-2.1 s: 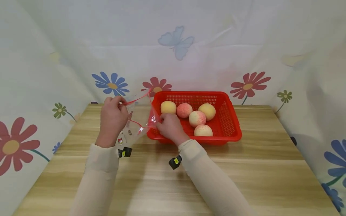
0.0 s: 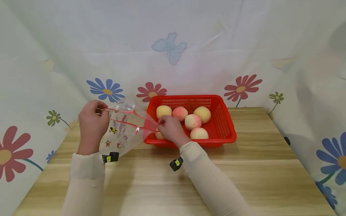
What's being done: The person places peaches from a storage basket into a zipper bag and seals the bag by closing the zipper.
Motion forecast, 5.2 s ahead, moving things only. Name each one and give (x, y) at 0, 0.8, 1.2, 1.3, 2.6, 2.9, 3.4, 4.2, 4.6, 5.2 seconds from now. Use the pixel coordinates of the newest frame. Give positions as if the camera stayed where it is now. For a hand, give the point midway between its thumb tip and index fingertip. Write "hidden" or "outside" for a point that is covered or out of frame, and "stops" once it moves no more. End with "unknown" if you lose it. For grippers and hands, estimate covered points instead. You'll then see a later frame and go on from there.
left hand: (104, 109) (118, 105) (121, 107) (122, 108) (126, 112) stops
right hand: (156, 126) (153, 124) (150, 124) (150, 125) (151, 126) (157, 125) (165, 126) (177, 127) (181, 128) (186, 130)

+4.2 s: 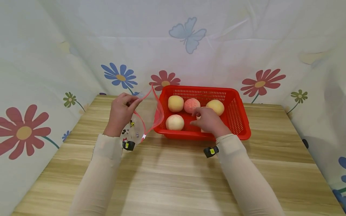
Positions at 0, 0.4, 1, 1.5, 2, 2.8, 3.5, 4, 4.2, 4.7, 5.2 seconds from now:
cream peach with pink blush: (204, 130) (204, 130) (204, 130) (207, 129) (206, 127) (206, 122) (201, 116) (196, 114) (193, 112) (185, 111) (174, 110)
right hand: (188, 120) (192, 121) (197, 124) (198, 126) (198, 127) (197, 119) (192, 113) (188, 110) (186, 110) (179, 109) (171, 108)

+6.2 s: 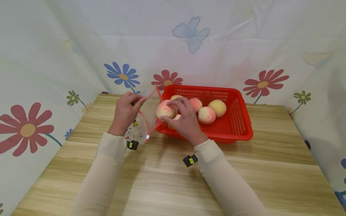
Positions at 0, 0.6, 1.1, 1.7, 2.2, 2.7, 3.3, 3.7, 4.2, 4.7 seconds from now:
cream peach with pink blush: (166, 111) (161, 113) (159, 114) (146, 117) (132, 129) stops
right hand: (161, 111) (155, 113) (153, 114) (154, 115) (157, 113) (160, 113) (165, 114) (166, 115) (168, 116) (169, 118)

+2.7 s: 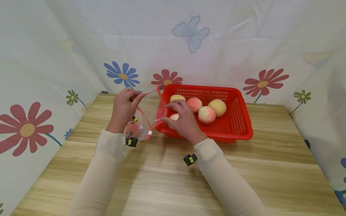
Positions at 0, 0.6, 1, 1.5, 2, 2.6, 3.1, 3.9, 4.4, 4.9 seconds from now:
cream peach with pink blush: (175, 121) (175, 121) (175, 121) (175, 121) (175, 121) (175, 121) (175, 121) (177, 122) (179, 119) (181, 116)
right hand: (160, 113) (165, 113) (166, 114) (168, 116) (169, 117) (169, 120) (169, 121) (173, 121) (174, 117) (177, 115)

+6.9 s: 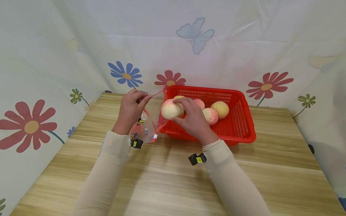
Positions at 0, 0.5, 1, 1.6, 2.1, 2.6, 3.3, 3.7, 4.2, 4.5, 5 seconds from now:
cream peach with pink blush: (171, 110) (167, 110) (165, 110) (163, 109) (162, 108) (161, 106) (144, 128) stops
right hand: (169, 111) (164, 111) (161, 112) (159, 110) (160, 109) (161, 113) (162, 112) (165, 112) (170, 111) (174, 108) (180, 106)

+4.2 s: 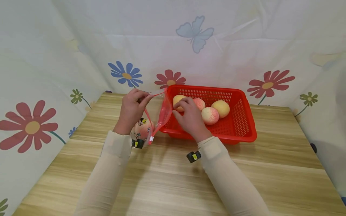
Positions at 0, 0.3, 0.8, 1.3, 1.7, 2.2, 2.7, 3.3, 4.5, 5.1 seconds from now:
right hand: (170, 110) (174, 108) (180, 106) (186, 104) (189, 104) (193, 104) (195, 105) (197, 109) (199, 114) (199, 115)

